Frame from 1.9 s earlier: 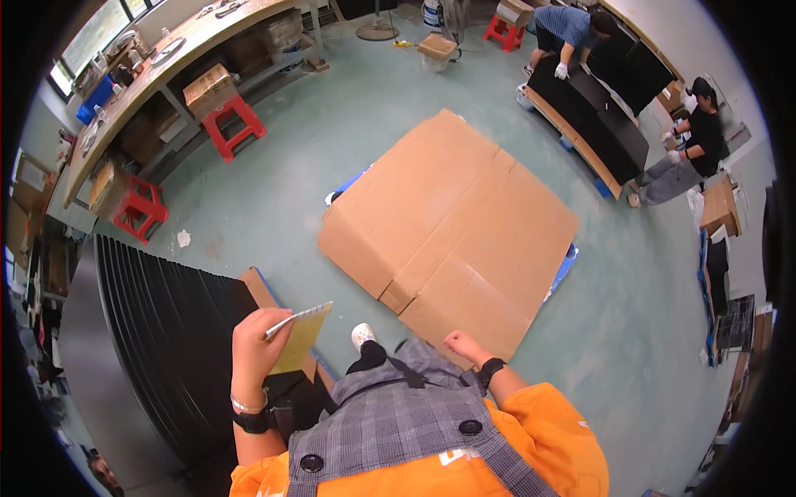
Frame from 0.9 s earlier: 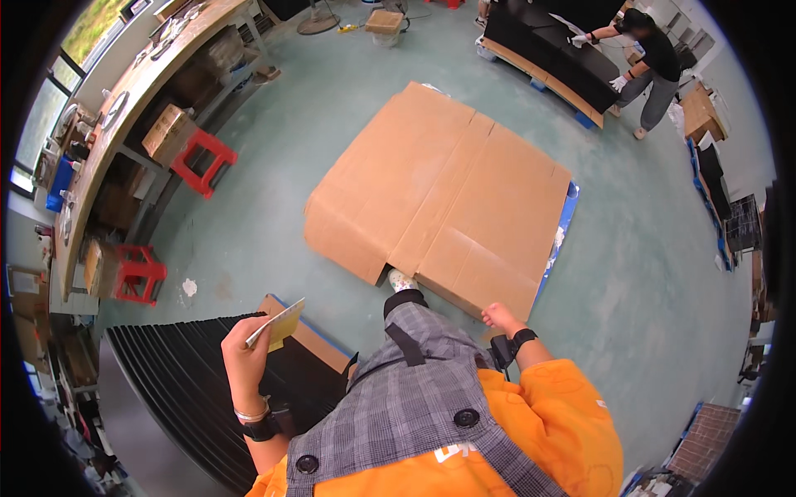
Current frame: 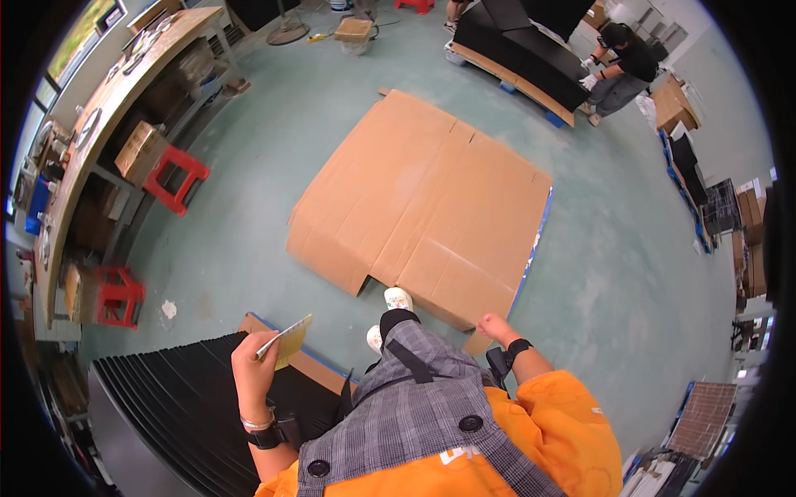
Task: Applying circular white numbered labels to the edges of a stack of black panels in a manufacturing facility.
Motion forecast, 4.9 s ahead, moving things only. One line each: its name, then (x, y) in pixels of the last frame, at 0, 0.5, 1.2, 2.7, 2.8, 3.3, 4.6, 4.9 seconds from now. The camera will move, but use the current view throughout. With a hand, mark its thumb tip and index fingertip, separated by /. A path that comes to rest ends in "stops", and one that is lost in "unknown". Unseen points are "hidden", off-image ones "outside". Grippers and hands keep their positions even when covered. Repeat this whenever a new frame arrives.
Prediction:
yellow label backing sheet: (291, 340) (279, 343) (286, 330) (420, 424) (433, 432) (484, 467) (465, 462) (477, 464)
left hand: (276, 341)/(274, 335) (264, 342)/(262, 336) (271, 307)/(270, 305) (424, 435)/(420, 435) (440, 442)/(436, 442) (490, 472)/(488, 473) (465, 473)/(460, 473) (479, 473)/(474, 474)
right hand: (479, 321)/(475, 327) (475, 317)/(472, 323) (481, 334)/(483, 334) (497, 322)/(491, 317) (503, 328)/(498, 323) (524, 359)/(520, 351) (511, 394)/(518, 388) (508, 382)/(514, 379)

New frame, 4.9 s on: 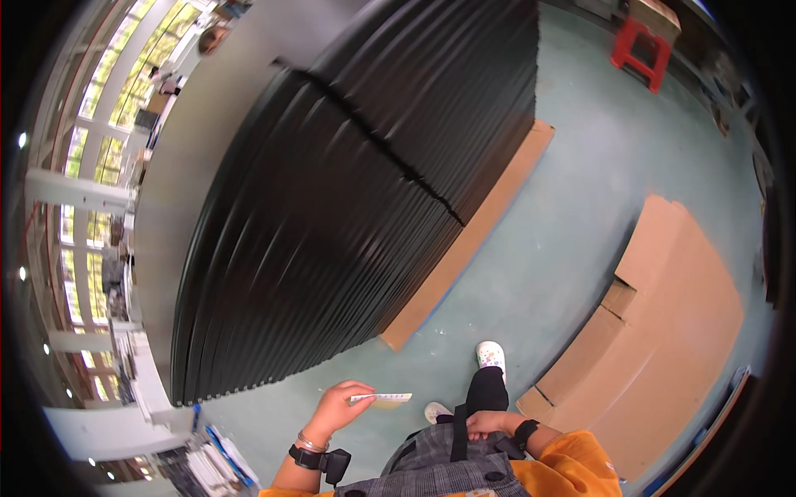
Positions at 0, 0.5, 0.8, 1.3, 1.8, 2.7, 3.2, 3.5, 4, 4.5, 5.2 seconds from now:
yellow label backing sheet: (388, 400) (365, 423) (368, 401) (372, 373) (354, 376) (345, 381) (346, 384) (343, 386) (335, 377) stops
left hand: (373, 400)/(372, 393) (352, 426)/(352, 422) (358, 403)/(358, 400) (364, 376)/(365, 373) (339, 378)/(341, 375) (332, 381)/(333, 379) (333, 382)/(334, 380) (329, 382)/(330, 380) (321, 376)/(322, 374) stops
right hand: (465, 431)/(465, 438) (404, 374)/(402, 372) (333, 354)/(318, 356) (311, 325)/(293, 322) (308, 335)/(290, 335) (337, 362)/(331, 365) (339, 364)/(333, 366) (336, 365)/(329, 367) (291, 350)/(294, 350) (294, 340)/(302, 339) (303, 355)/(313, 353)

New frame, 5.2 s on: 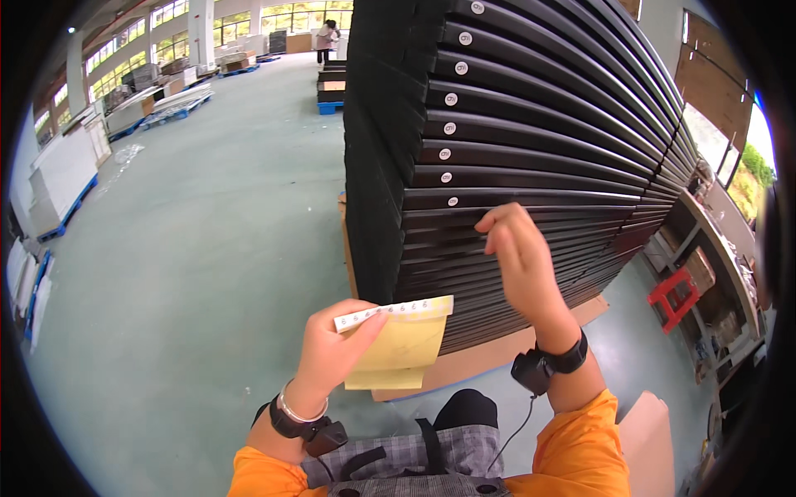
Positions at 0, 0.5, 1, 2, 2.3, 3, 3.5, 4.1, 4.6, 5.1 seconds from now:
yellow label backing sheet: (400, 342) (400, 346) (390, 343) (384, 354) (393, 346) (391, 359) (385, 349) (385, 352) (389, 354) (393, 330)
round white numbered label: hidden hidden (453, 260) (451, 221) stops
left hand: (381, 317)/(380, 318) (391, 318)/(389, 316) (372, 307)/(370, 306) (363, 322)/(360, 319) (379, 318)/(374, 315) (390, 323)/(385, 320) (367, 319)/(364, 318) (374, 321)/(371, 319) (386, 321)/(381, 320) (372, 318)/(369, 317)
right hand: (489, 232)/(487, 249) (441, 305)/(440, 299) (455, 264)/(462, 264) (523, 193)/(500, 197) (464, 287)/(462, 314) (429, 319)/(432, 315) (443, 238)/(453, 244) (427, 288)/(431, 287) (413, 312)/(416, 313) (438, 252)/(448, 258)

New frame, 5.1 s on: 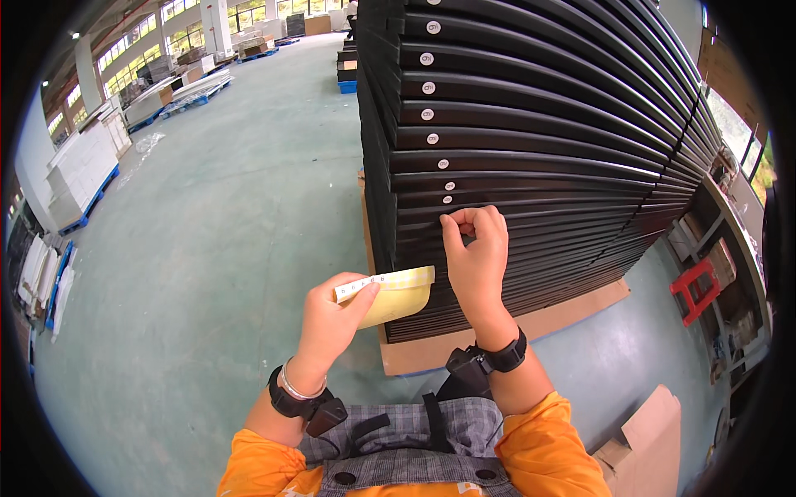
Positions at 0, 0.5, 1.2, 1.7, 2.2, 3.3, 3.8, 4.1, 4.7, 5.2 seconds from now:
yellow label backing sheet: (396, 298) (397, 321) (391, 332) (388, 322) (388, 318) (383, 334) (392, 320) (390, 324) (385, 330) (388, 330)
left hand: (374, 285)/(372, 285) (389, 303)/(385, 296) (381, 299)/(382, 298) (362, 293)/(365, 294) (367, 297)/(369, 296) (376, 299)/(377, 299) (367, 295)/(369, 295) (366, 296)/(368, 296) (379, 302)/(382, 300) (384, 308)/(385, 306)
right hand: (443, 220)/(453, 226) (417, 292)/(421, 285) (420, 296)/(425, 297) (439, 237)/(448, 243) (431, 264)/(436, 264) (405, 298)/(408, 297) (437, 253)/(447, 258) (439, 245)/(452, 254) (401, 298)/(404, 295) (405, 304)/(409, 300)

